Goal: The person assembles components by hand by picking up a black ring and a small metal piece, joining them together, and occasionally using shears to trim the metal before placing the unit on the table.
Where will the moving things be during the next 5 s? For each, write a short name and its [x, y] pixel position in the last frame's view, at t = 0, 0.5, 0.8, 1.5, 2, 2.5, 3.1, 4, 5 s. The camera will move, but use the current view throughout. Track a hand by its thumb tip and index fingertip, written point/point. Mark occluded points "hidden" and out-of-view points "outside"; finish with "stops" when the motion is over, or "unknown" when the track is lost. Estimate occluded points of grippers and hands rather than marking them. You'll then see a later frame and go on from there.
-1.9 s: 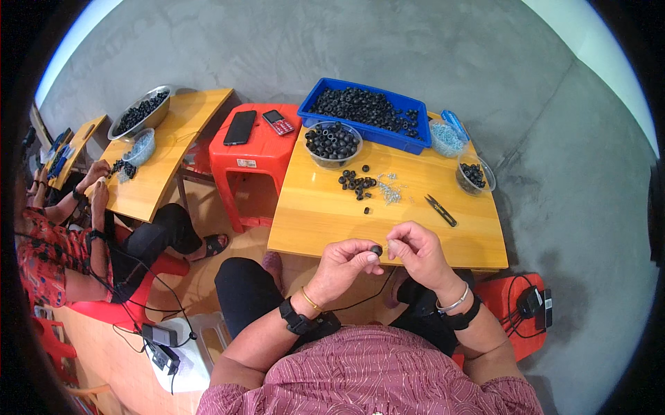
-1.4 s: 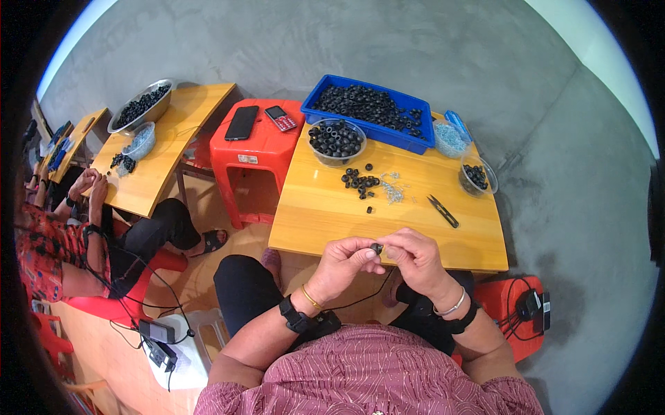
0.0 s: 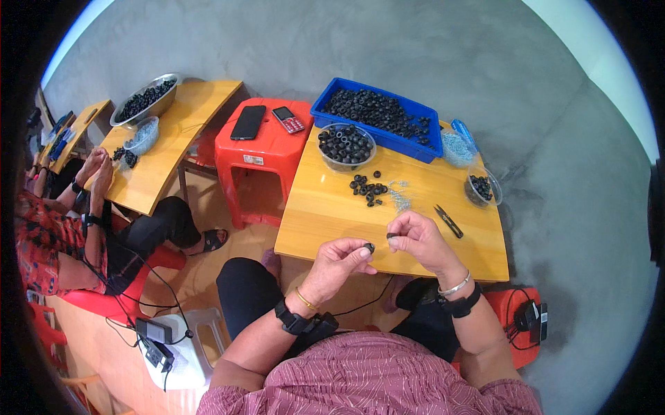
black plastic ring: [369, 248] [380, 255] [387, 259] [384, 260] [382, 264] [381, 270] [383, 272] [382, 269] [382, 264]
small black plastic plug: [392, 236] [414, 246] [409, 249] [395, 261] [390, 267] [387, 273] [390, 274] hidden hidden
right hand: [391, 241]/[393, 233] [414, 246]/[408, 243] [416, 250]/[413, 245] [403, 261]/[399, 255] [396, 267]/[396, 265] [391, 273]/[393, 273] [393, 274]/[397, 270] [389, 279]/[378, 263] [382, 276]/[380, 259]

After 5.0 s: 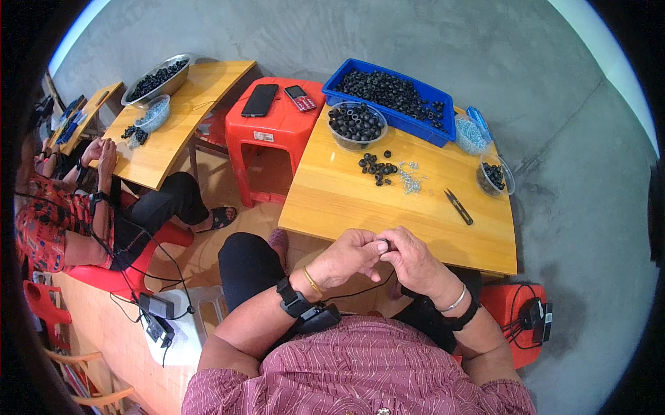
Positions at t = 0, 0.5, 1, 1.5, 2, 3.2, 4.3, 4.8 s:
black plastic ring: [386, 245] [387, 247] [384, 246] [376, 223] [375, 226] hidden [386, 222] [390, 230]
left hand: [385, 242]/[391, 249] [379, 240]/[385, 251] [380, 241]/[383, 248] [375, 225]/[376, 229] [373, 230]/[374, 225] [370, 236]/[372, 234] [384, 226]/[389, 226] [383, 229]/[384, 235]
right hand: [385, 257]/[383, 239] [389, 256]/[386, 238] [382, 257]/[380, 239] [381, 232]/[386, 230] [382, 234]/[386, 234] [380, 229]/[382, 233] [394, 228]/[397, 224] [400, 235]/[401, 228]

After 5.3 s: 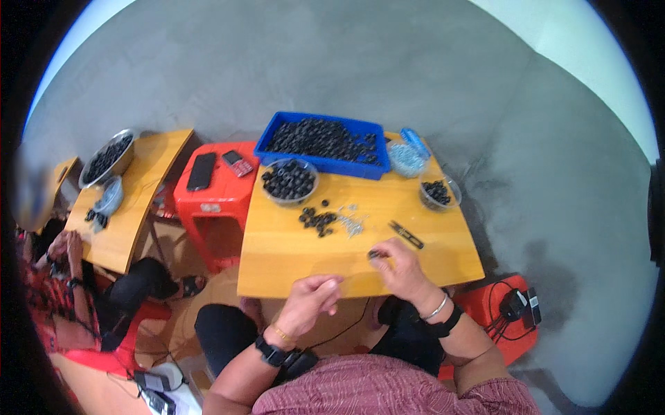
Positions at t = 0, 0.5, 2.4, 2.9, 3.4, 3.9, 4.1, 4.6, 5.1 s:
black plastic ring: hidden hidden [312, 243] [326, 282] [321, 277] [317, 276] [325, 280] [326, 292] [332, 297]
small metal spring: hidden hidden hidden hidden hidden [373, 251] [362, 267] [352, 291] [334, 299]
left hand: [334, 280]/[342, 284] [322, 273]/[331, 273] [309, 269]/[318, 263] [317, 279]/[327, 280] [316, 279]/[323, 272] [312, 283]/[320, 267] [323, 289]/[327, 272] [324, 299]/[325, 289] [330, 303]/[332, 297]
right hand: [373, 265]/[374, 255] [390, 218]/[391, 215] [319, 248]/[316, 241] [332, 286]/[324, 275] [383, 227]/[386, 221] [376, 251]/[376, 248] [369, 267]/[365, 264] [354, 292]/[354, 286] [342, 301]/[341, 300]

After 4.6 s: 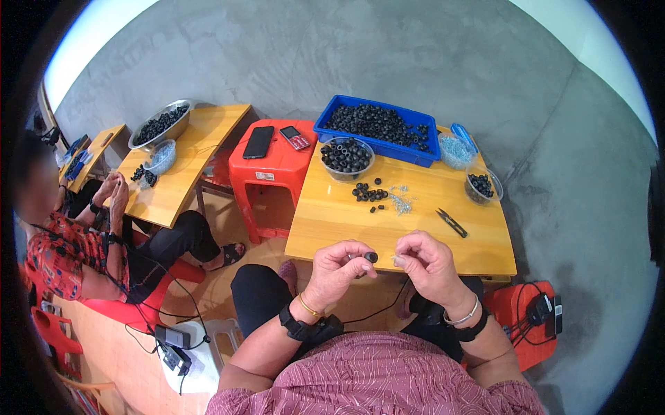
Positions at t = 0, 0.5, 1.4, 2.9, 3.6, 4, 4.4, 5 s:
black plastic ring: [371, 257] [375, 264] [369, 256] [360, 229] [341, 232] [343, 232] [346, 233] [362, 245]
small metal spring: [396, 257] [380, 262] hidden hidden hidden hidden hidden hidden
left hand: [369, 264]/[370, 255] [373, 269]/[376, 263] [362, 255]/[372, 251] [356, 229]/[363, 230] [336, 232]/[346, 229] [338, 231]/[349, 229] [342, 232]/[351, 230] [357, 245]/[364, 238]
right hand: [398, 259]/[399, 252] [386, 265]/[386, 263] [378, 259]/[371, 248] [414, 230]/[415, 229] [376, 216]/[377, 210] [392, 206]/[394, 204] [388, 212]/[387, 208] [388, 235]/[387, 230]

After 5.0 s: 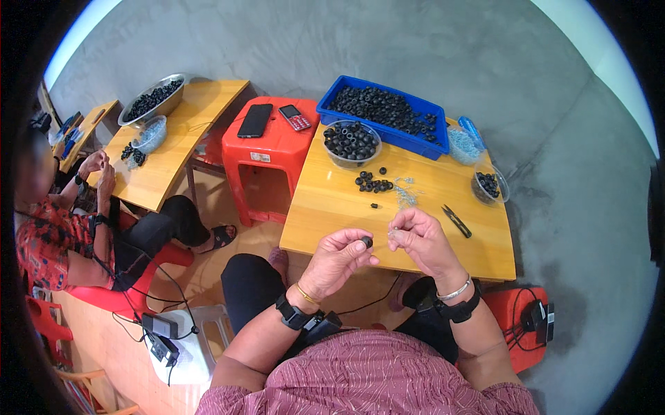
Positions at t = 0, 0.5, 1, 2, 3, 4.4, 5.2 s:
black plastic ring: [367, 242] [374, 248] [369, 246] [354, 236] [378, 256] [386, 262] [391, 258]
small black plastic plug: [374, 205] [374, 205] [374, 205] hidden [387, 257] hidden hidden
small metal spring: [392, 230] [387, 245] hidden hidden hidden hidden hidden
left hand: [361, 242]/[369, 234] [369, 250]/[379, 241] [365, 247]/[373, 241] [348, 237]/[357, 231] [374, 258]/[383, 252] [375, 256]/[389, 260] [388, 256]/[397, 261]
right hand: [396, 233]/[395, 227] [393, 246]/[393, 239] [382, 249]/[380, 245] [382, 212]/[382, 210] [392, 255]/[392, 252] [385, 272]/[384, 251] [387, 267]/[385, 251]

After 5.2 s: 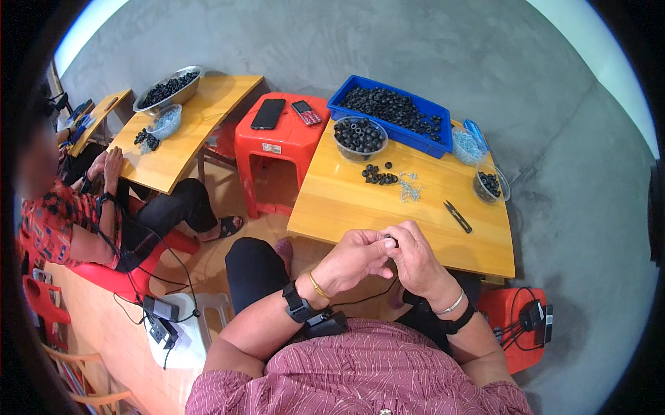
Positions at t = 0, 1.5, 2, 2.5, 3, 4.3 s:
black plastic ring: [393, 242] [395, 245] [391, 245] [380, 230] [375, 230] [379, 234]
left hand: [390, 240]/[398, 245] [387, 237]/[396, 247] [384, 238]/[391, 242] [378, 230]/[381, 231] [371, 233]/[374, 228] [374, 239]/[376, 233]
right hand: [388, 251]/[387, 234] [391, 252]/[390, 233] [390, 250]/[389, 233] [384, 239]/[392, 237] [380, 237]/[385, 234] [389, 234]/[390, 236]

